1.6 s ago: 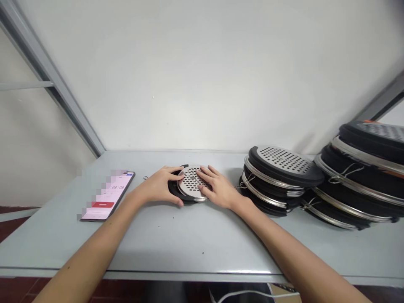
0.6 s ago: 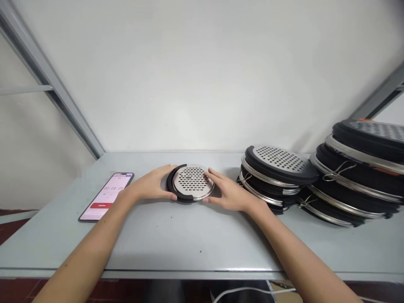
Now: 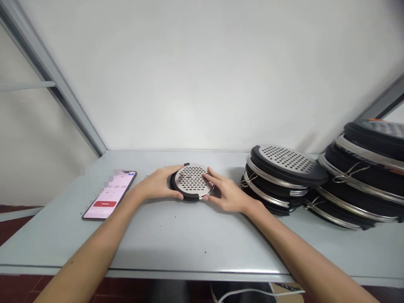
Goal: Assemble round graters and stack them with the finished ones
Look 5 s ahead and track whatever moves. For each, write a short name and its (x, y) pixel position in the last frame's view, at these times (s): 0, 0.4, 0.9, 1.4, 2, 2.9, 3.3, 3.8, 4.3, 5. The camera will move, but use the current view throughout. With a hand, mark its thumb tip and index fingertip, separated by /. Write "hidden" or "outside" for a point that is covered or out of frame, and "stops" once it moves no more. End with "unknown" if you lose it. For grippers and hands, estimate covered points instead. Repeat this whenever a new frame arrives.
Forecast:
round steel grater with black cover: (193, 182) (192, 182) (192, 181) (200, 168) (201, 168) (192, 164) (197, 176) (192, 184) (194, 181) (197, 183)
left hand: (184, 198)/(190, 165) (185, 199)/(191, 166) (184, 199)/(187, 165) (186, 173)/(187, 161) (185, 170)/(187, 167) (179, 167)/(182, 159) (193, 190)/(196, 175) (184, 206)/(186, 167) (190, 200)/(188, 165) (189, 208)/(191, 164)
right hand: (205, 199)/(203, 173) (204, 198)/(202, 174) (206, 201)/(202, 171) (217, 170)/(216, 160) (218, 171)/(219, 158) (208, 178)/(211, 161) (212, 181)/(209, 169) (210, 187)/(200, 173) (204, 207)/(206, 167) (204, 211)/(206, 165)

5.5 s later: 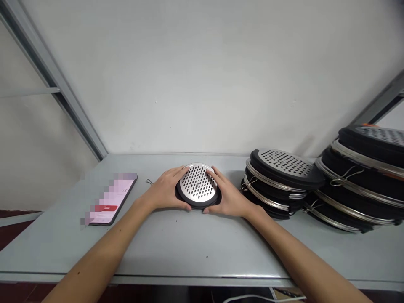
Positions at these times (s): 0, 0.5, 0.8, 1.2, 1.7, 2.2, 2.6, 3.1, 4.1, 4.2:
round steel grater with black cover: (198, 185) (198, 188) (197, 188) (191, 181) (190, 184) (190, 185) (190, 185) (188, 188) (185, 178) (185, 177)
small metal wire clip: hidden hidden hidden (152, 197) (152, 197) (154, 197) (157, 193) (198, 190) hidden hidden
left hand: (191, 211)/(191, 167) (190, 213)/(190, 167) (189, 211)/(189, 168) (170, 179)/(172, 162) (156, 183)/(154, 181) (156, 196)/(153, 196) (158, 190)/(154, 193) (195, 183)/(194, 184) unknown
right hand: (205, 215)/(207, 169) (206, 216)/(206, 172) (205, 215)/(206, 173) (205, 198)/(205, 177) (204, 198)/(200, 189) (204, 198)/(199, 189) (203, 200)/(200, 183) (198, 197)/(195, 186) (206, 187)/(209, 164) (206, 186)/(209, 165)

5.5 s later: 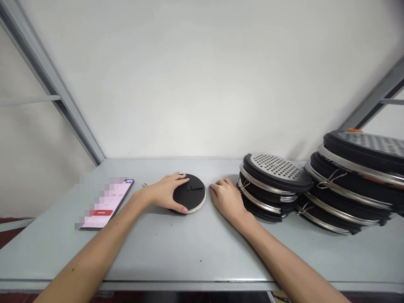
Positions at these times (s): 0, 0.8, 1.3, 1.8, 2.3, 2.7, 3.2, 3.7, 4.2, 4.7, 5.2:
small metal wire clip: hidden (209, 188) (209, 188) (211, 181) (201, 187) (200, 188) (198, 184) (201, 186) (197, 188) (200, 188) (204, 181)
left hand: (186, 212)/(189, 180) (194, 194)/(196, 186) (194, 193)/(197, 187) (194, 193)/(198, 186) (195, 186)/(200, 181) (195, 187)/(201, 188) (192, 180)/(195, 181) (196, 183)/(196, 186) (191, 182)/(194, 184) (195, 181)/(197, 186) (188, 194)/(190, 179)
right hand: (213, 189)/(213, 192) (207, 180)/(202, 180) (212, 184)/(204, 181) (210, 182)/(207, 171) (204, 187)/(204, 166) (202, 191)/(202, 167) (203, 188)/(202, 180) (203, 188)/(203, 179) (202, 188)/(200, 182) (202, 194)/(198, 184) (208, 184)/(203, 179)

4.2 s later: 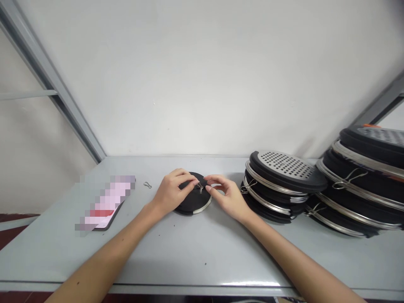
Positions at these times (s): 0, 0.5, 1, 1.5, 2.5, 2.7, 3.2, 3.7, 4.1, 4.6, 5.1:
round steel grater with black cover: (193, 193) (193, 193) (192, 193) (190, 201) (196, 205) stops
small metal wire clip: (201, 187) (204, 187) (208, 180) (208, 181) (202, 179) (195, 177) (194, 179) (194, 179) (196, 180) hidden hidden
left hand: (195, 181)/(198, 183) (200, 180)/(201, 185) (191, 193)/(193, 177) (192, 192)/(185, 195) (195, 186)/(192, 192) (193, 184)/(190, 178) (196, 187)/(193, 176) (197, 186)/(193, 185) (197, 186)/(194, 183) stops
right hand: (207, 187)/(204, 181) (206, 194)/(202, 183) (213, 183)/(207, 178) (213, 185)/(206, 178) (208, 180)/(202, 177) (202, 178)/(195, 176) (201, 181)/(194, 178) (202, 181)/(194, 181) (202, 182)/(195, 184) (202, 182)/(195, 186) (203, 182)/(196, 187)

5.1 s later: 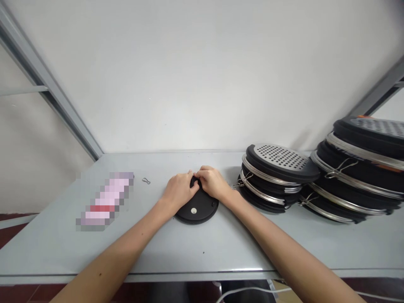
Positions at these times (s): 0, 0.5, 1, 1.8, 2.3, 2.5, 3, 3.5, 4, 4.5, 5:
round steel grater with black cover: (196, 199) (196, 199) (195, 197) (196, 185) (188, 175) (193, 180) (191, 179) (188, 165) (188, 173) stops
small metal wire clip: hidden hidden (198, 172) hidden hidden hidden hidden (204, 158) (182, 191) (184, 191) (185, 193)
left hand: (195, 181)/(194, 178) (196, 181)/(198, 180) (194, 187)/(190, 166) (196, 208)/(202, 178) (167, 155)/(180, 160) (180, 167)/(179, 154) (188, 201)/(188, 169) (176, 165)/(178, 175) (183, 185)/(187, 167) (186, 190)/(193, 170) (177, 179)/(175, 159)
right hand: (201, 176)/(194, 182) (204, 176)/(195, 179) (203, 172)/(197, 169) (204, 173)/(198, 169) (201, 169)/(197, 161) (204, 163)/(199, 164) (206, 165)/(204, 167) (205, 171)/(206, 154) (203, 177)/(199, 174) (200, 187)/(190, 170) (194, 189)/(184, 175)

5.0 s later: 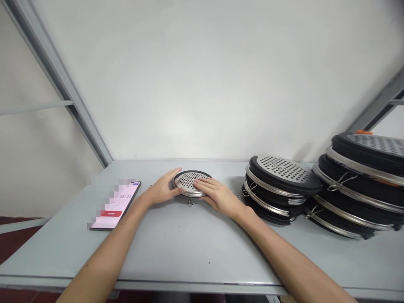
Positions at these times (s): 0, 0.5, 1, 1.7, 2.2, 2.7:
round steel grater with black cover: (193, 183) (238, 162) (288, 161) (289, 164) stops
small metal wire clip: (191, 201) (228, 201) (270, 180) (274, 184) stops
left hand: (184, 188)/(182, 168) (173, 172)/(179, 173) (178, 176)/(183, 179) (180, 178)/(184, 181) (192, 193)/(196, 195) (179, 179)/(180, 174)
right hand: (200, 198)/(191, 184) (254, 186)/(241, 165) (298, 178)/(290, 158) (302, 185)/(291, 163) (208, 200)/(200, 193) (202, 198)/(198, 187)

